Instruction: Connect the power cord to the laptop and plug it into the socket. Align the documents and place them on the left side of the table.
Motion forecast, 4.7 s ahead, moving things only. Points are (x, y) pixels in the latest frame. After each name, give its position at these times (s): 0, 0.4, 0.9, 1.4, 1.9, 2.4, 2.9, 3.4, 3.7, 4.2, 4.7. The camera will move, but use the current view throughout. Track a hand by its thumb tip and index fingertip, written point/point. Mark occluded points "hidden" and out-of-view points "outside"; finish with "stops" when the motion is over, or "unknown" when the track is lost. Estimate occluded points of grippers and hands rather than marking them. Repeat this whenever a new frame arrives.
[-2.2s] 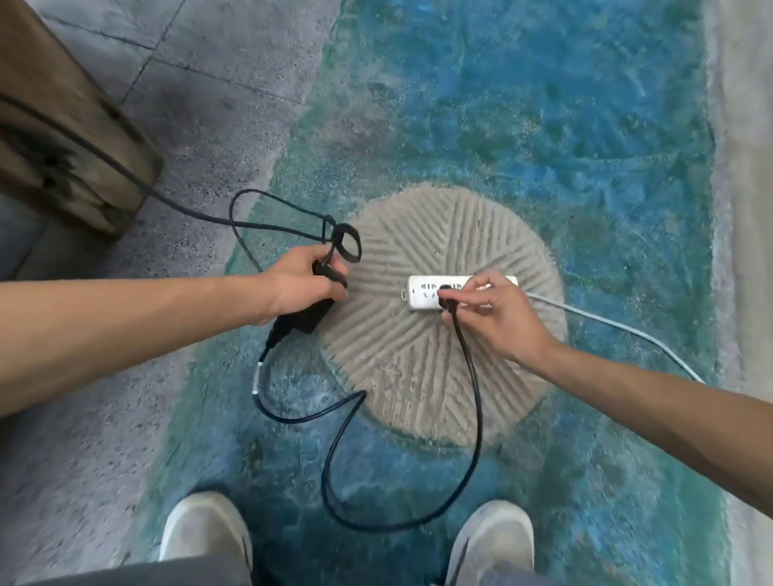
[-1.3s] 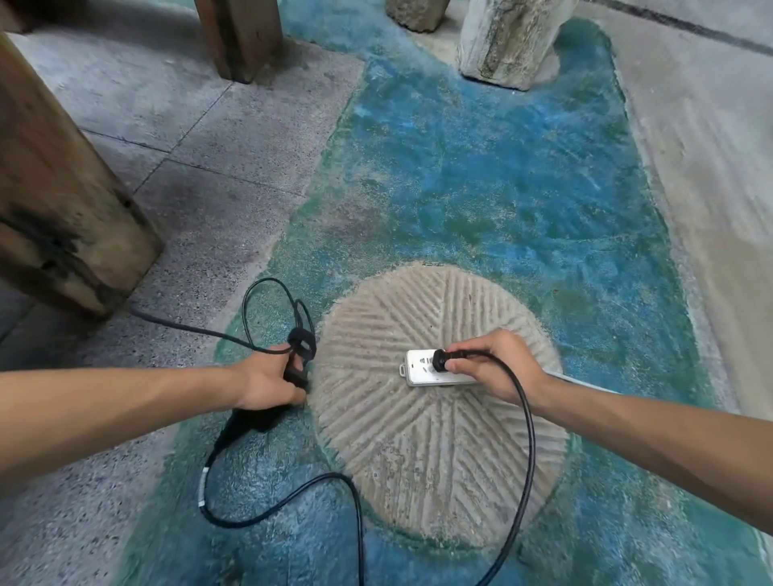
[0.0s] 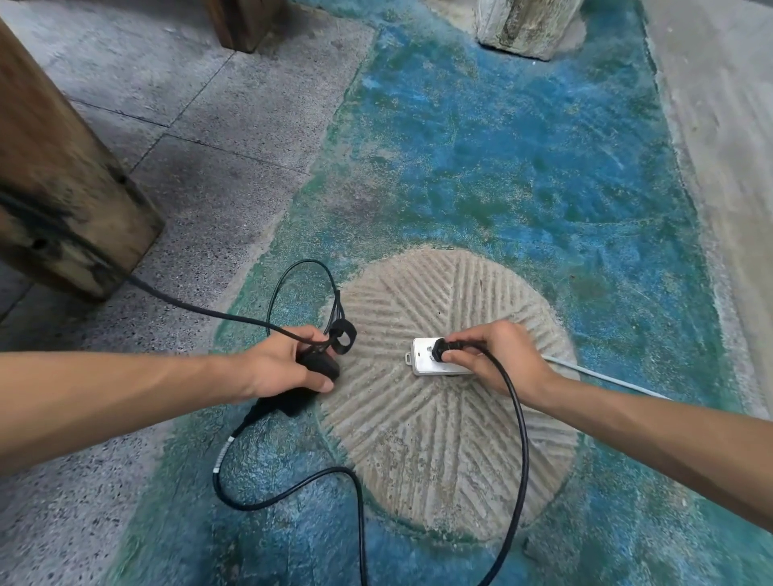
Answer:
black power adapter with cable: (300, 382) (322, 374) (327, 367) (328, 367) (329, 366) (297, 365) stops
black power plug with cord: (441, 350) (438, 348) (437, 352) (436, 353) (437, 354) (457, 329) (457, 329) (457, 329) (457, 329) (457, 329) hidden
left hand: (331, 393)/(334, 357) (347, 388)/(341, 334) (350, 386)/(344, 303) (352, 383)/(346, 306) (356, 386)/(350, 305) (331, 436)/(288, 328) unknown
right hand: (447, 358)/(443, 345) (440, 359)/(437, 340) (440, 363)/(436, 342) (435, 365)/(434, 342) (441, 367)/(437, 337) (527, 375)/(526, 301) unknown

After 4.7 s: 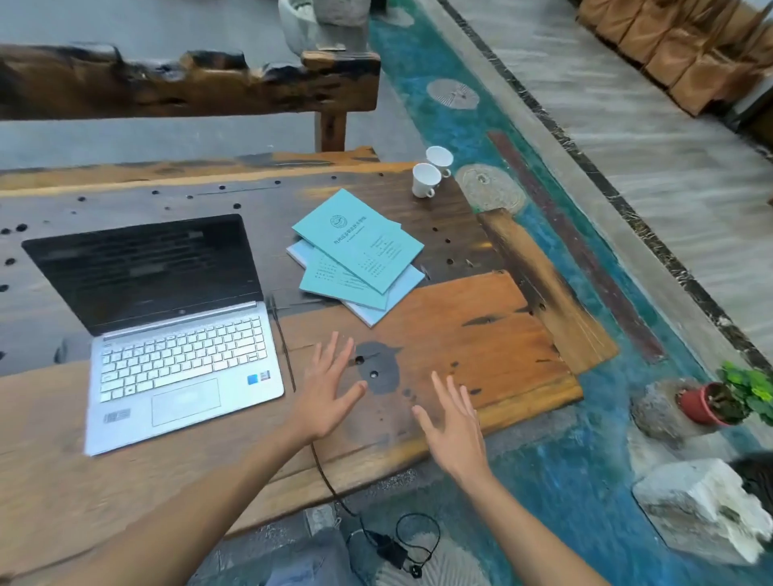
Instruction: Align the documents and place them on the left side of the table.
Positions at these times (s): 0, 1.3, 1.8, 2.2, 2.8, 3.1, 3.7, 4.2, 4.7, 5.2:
teal booklet with printed cover: (359, 238) (358, 236) (363, 233) (357, 249) (359, 252) (368, 252) (359, 271) (368, 263) (367, 255) (377, 288)
teal booklet: (338, 282) (338, 282) (338, 282) (351, 288) (370, 297) (396, 284) hidden hidden (369, 205) (374, 252)
pale blue booklet: (389, 296) (389, 296) (389, 296) (389, 296) (389, 296) (389, 296) (389, 296) (308, 232) (379, 195) (378, 245)
left hand: (366, 380)/(350, 337) (333, 243)/(325, 248) (334, 228)/(333, 221) (328, 231)/(324, 224) (329, 243)/(327, 241) (339, 263)/(331, 259) (328, 273)/(314, 273) (330, 262)/(322, 259) (332, 250)/(330, 228) (334, 295)/(327, 272)
right hand: (417, 404)/(436, 369) (395, 230)/(403, 220) (401, 242)/(398, 237) (389, 278)/(390, 272) (392, 265)/(394, 265) (399, 245)/(398, 241) (377, 243)/(382, 238) (384, 244)/(384, 239) (405, 256)/(397, 236) (414, 278)/(412, 268)

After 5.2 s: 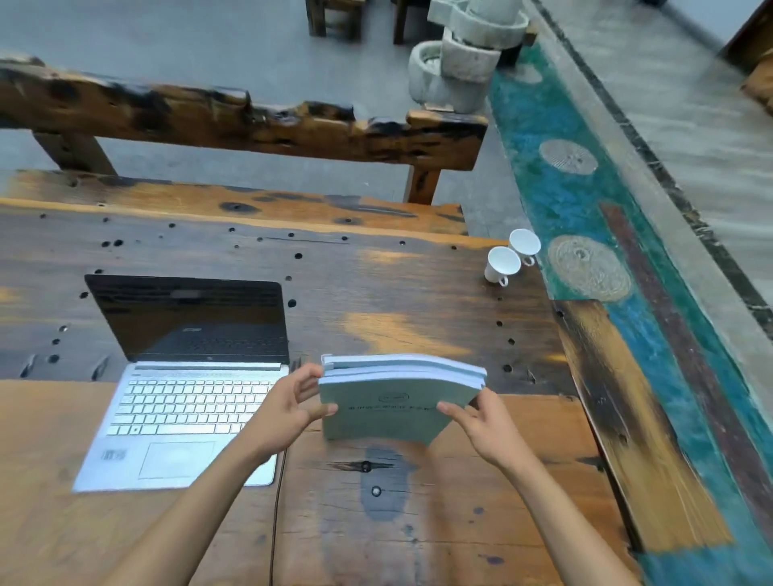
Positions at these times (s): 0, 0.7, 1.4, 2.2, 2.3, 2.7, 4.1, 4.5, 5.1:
teal booklet with printed cover: (393, 408) (374, 456) (371, 460) (375, 457) (375, 456) (374, 460) (383, 444) (371, 434) (369, 428)
teal booklet: (399, 367) (378, 419) (369, 418) (370, 424) (373, 423) (373, 427) (383, 417) (376, 398) (374, 390)
pale blue booklet: (405, 360) (382, 436) (387, 434) (381, 417) (384, 420) (379, 430) (382, 421) (373, 402) (372, 387)
left hand: (337, 409)/(337, 380) (324, 438)/(330, 403) (320, 445)/(334, 404) (326, 440)/(341, 406) (307, 434)/(330, 407) (306, 407)/(329, 404) (343, 461)/(343, 417) (324, 422)/(326, 389) (328, 431)/(326, 398)
right hand: (442, 405)/(443, 390) (438, 438)/(437, 413) (442, 444)/(450, 410) (446, 454)/(441, 435) (445, 450)/(441, 430) (446, 444)/(442, 424) (429, 414)/(435, 386) (432, 417)/(434, 399) (424, 427)/(426, 408)

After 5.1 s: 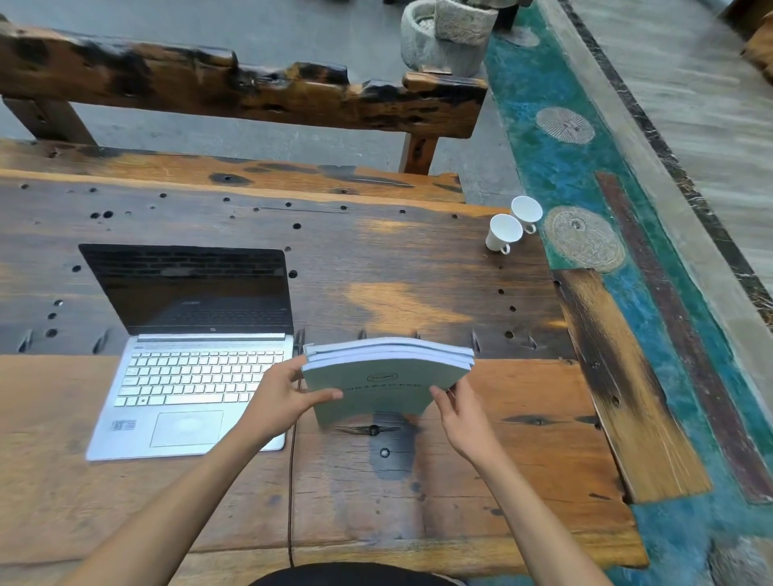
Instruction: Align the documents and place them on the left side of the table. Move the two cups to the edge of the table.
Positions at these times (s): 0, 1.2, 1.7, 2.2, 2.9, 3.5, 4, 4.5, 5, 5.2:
teal booklet with printed cover: (383, 389) (378, 384) (390, 359) (392, 397) (387, 402) (370, 390) stops
left hand: (341, 394)/(337, 362) (322, 401)/(317, 353) (333, 357)/(332, 336) (348, 380)/(344, 371) (345, 384)/(343, 373) (398, 336)/(375, 293) (501, 270)/(470, 227) (521, 250)/(505, 253) (508, 248)/(515, 253) (510, 252)/(515, 259)
right hand: (433, 390)/(434, 371) (421, 390)/(426, 367) (436, 358)/(439, 350) (432, 373)/(435, 375) (424, 378)/(437, 383) (477, 345)/(502, 315) (537, 265)/(560, 239) (545, 228)/(548, 226) (527, 229)/(519, 234) (524, 233)/(516, 237)

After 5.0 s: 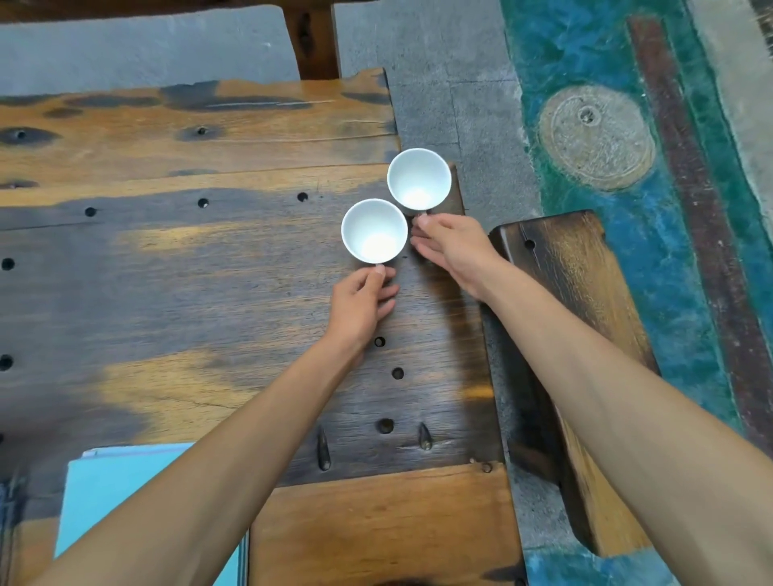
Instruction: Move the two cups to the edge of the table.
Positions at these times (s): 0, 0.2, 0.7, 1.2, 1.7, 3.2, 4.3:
white cup: (374, 232) (377, 243) (352, 318) (309, 491) outside outside outside
white cup: (419, 180) (417, 187) (453, 273) (457, 466) outside outside outside
left hand: (379, 269)/(395, 275) (379, 281)/(394, 288) (350, 374)/(366, 384) (302, 559)/(323, 577) outside outside outside
right hand: (421, 220)/(413, 227) (413, 231)/(402, 238) (444, 330)/(432, 324) (461, 552)/(443, 520) outside outside outside

